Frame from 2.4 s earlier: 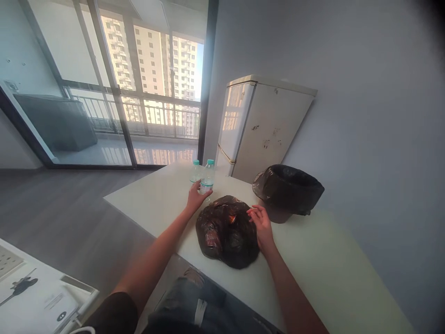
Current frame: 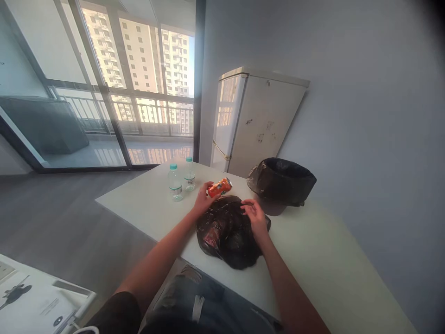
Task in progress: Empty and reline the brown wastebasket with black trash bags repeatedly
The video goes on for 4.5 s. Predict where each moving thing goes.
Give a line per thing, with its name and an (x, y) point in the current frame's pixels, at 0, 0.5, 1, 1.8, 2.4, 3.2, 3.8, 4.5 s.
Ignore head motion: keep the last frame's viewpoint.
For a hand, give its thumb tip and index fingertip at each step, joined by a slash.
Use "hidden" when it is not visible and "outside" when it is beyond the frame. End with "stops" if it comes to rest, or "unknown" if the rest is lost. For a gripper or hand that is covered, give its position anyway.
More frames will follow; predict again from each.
orange soda can: (220, 189) (206, 184) stops
orange soda can: (212, 237) (212, 237) (212, 237) (240, 212) (231, 219) (192, 198) stops
black trash bag: (228, 233) (231, 232) (231, 230) (228, 232) (231, 244) (224, 242) (236, 264) (215, 246)
left hand: (219, 193)/(213, 183) (211, 190)/(205, 188) (213, 209)/(214, 206) (211, 222)/(214, 221) (234, 231)/(228, 209) (199, 210)/(194, 205) (222, 229)/(214, 228) (208, 217)/(210, 211)
right hand: (246, 205)/(243, 204) (242, 227)/(242, 231) (230, 228)/(227, 227) (243, 219)/(245, 198) (237, 235)/(240, 202) (240, 222)/(232, 218) (263, 205)/(260, 203) (266, 204)/(267, 194)

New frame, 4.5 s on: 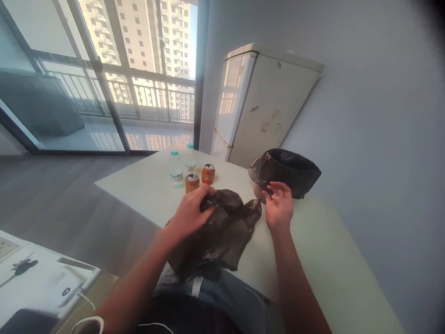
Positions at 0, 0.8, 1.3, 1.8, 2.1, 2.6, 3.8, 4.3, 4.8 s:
orange soda can: (192, 184) (192, 184) (192, 184) (192, 184) (192, 184) (192, 184) (192, 183) (250, 142) (238, 149)
black trash bag: (214, 232) (235, 217) (239, 248) (255, 246) (253, 248) (252, 241) (254, 235) stops
left hand: (209, 204)/(211, 198) (219, 234)/(214, 201) (186, 190)/(190, 182) (211, 196)/(218, 193) (264, 238)/(263, 219) (259, 207)/(264, 200) (200, 186)/(189, 174) (259, 153)/(246, 131) (246, 162)/(236, 141)
right hand: (267, 193)/(269, 184) (263, 169)/(265, 170) (293, 229)/(291, 233) (317, 245)/(316, 246) (301, 244)/(293, 229) (296, 244)/(292, 233) (284, 235)/(287, 226) stops

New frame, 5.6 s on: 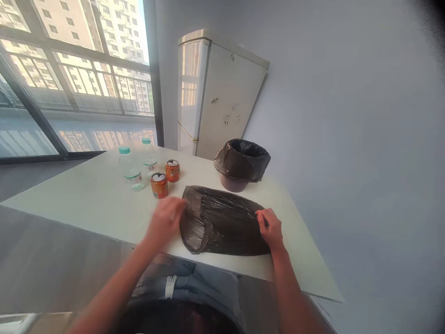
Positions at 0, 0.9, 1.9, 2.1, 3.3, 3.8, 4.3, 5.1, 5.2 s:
black trash bag: (224, 222) (228, 241) (219, 223) (219, 225) (223, 221) (226, 224) (218, 228) (215, 231) (213, 230)
left hand: (181, 211)/(185, 202) (174, 237)/(182, 237) (198, 237)/(208, 224) (185, 230)/(192, 221) (235, 231)/(238, 216) (202, 215)/(209, 204) (205, 228)/(214, 216) (205, 282)/(229, 239) (207, 275)/(228, 237)
right hand: (260, 215)/(255, 218) (285, 266)/(277, 262) (246, 252)/(242, 235) (254, 256)/(254, 243) (241, 223)/(239, 215) (245, 232)/(247, 221) (245, 266)/(247, 262) (230, 274)/(220, 268) (229, 276)/(220, 271)

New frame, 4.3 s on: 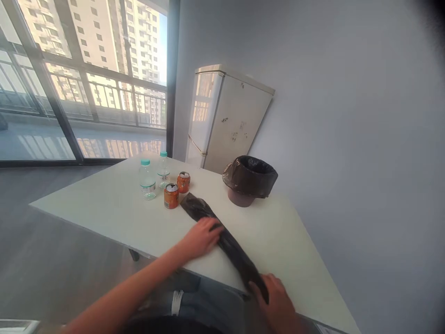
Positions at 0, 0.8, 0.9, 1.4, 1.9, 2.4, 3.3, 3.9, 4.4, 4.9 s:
black trash bag: (227, 241) (224, 244) (222, 243) (218, 234) (217, 222) (218, 220) (215, 224) (215, 224) (218, 220) (309, 266)
left hand: (215, 240)/(224, 228) (214, 296)/(238, 253) (216, 289)/(237, 251) (217, 225)/(223, 216) (206, 208)/(206, 199) (212, 220)/(216, 211) (204, 228)/(207, 216) (206, 232)/(208, 227) (197, 218)/(200, 219) (205, 223)/(204, 224)
right hand: (254, 283)/(255, 281) (239, 291)/(229, 283) (238, 292)/(229, 287) (233, 258)/(228, 255) unknown

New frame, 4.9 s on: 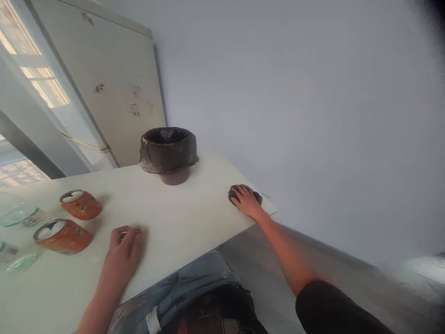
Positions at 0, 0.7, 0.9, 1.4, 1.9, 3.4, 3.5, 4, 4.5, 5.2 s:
clear plastic bottle with teal cap: (13, 257) (13, 257) (13, 257) (13, 257) (13, 257) (13, 257) (13, 257) (13, 257) (13, 257) (14, 164)
orange soda can: (81, 205) (81, 205) (81, 205) (81, 205) (81, 205) (81, 205) (84, 212) (83, 147) hidden hidden
orange soda can: (63, 237) (63, 237) (63, 237) (63, 237) (63, 237) hidden hidden (25, 144) hidden hidden
brown wastebasket: (171, 161) (171, 161) (171, 161) (171, 161) (169, 167) (161, 190) (160, 192) stops
black trash bag: (168, 149) (168, 149) (168, 149) (168, 149) (164, 153) (157, 174) (155, 177) (150, 176) stops
left hand: (140, 236)/(142, 235) (143, 238)/(145, 235) (144, 238)/(147, 236) (138, 243)/(146, 243) (92, 255)/(99, 249) (49, 198)/(28, 186) (77, 204)/(56, 190) (56, 153)/(1, 132) outside outside
right hand: (229, 198)/(228, 189) (238, 197)/(237, 188) (242, 192)/(240, 185) (242, 188)/(235, 178) (157, 154)/(161, 148) (180, 189)/(180, 187) (180, 189)/(180, 187) stops

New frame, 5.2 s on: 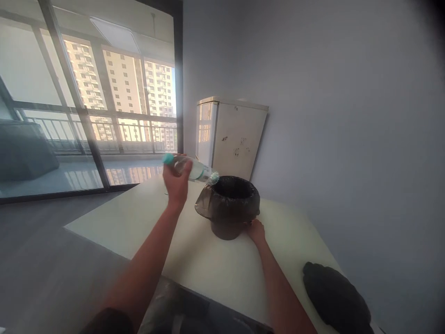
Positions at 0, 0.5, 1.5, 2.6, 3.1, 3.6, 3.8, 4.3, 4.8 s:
clear plastic bottle with teal cap: (193, 170) (225, 196) (225, 196) (225, 196) (225, 196) hidden hidden hidden hidden
clear plastic bottle with teal cap: hidden hidden (225, 180) (224, 190) (224, 190) hidden hidden hidden hidden
black trash bag: (229, 199) (229, 197) (231, 199) (227, 185) (227, 193) (224, 181) (226, 185) stops
left hand: (190, 164)/(181, 157) (192, 165)/(189, 166) (222, 167)/(219, 166) (183, 156)/(186, 159) (187, 160)/(186, 162) (208, 155)/(213, 164) (226, 164)/(231, 165) (233, 176)/(235, 175) (233, 175)/(235, 170)
right hand: (246, 222)/(247, 224) (246, 222)/(245, 222) (246, 221)/(246, 225) (285, 184)/(288, 184) (277, 183)/(277, 181) (256, 166)/(248, 165) (241, 169)/(237, 172) (231, 176)/(234, 171) (234, 171)/(236, 172)

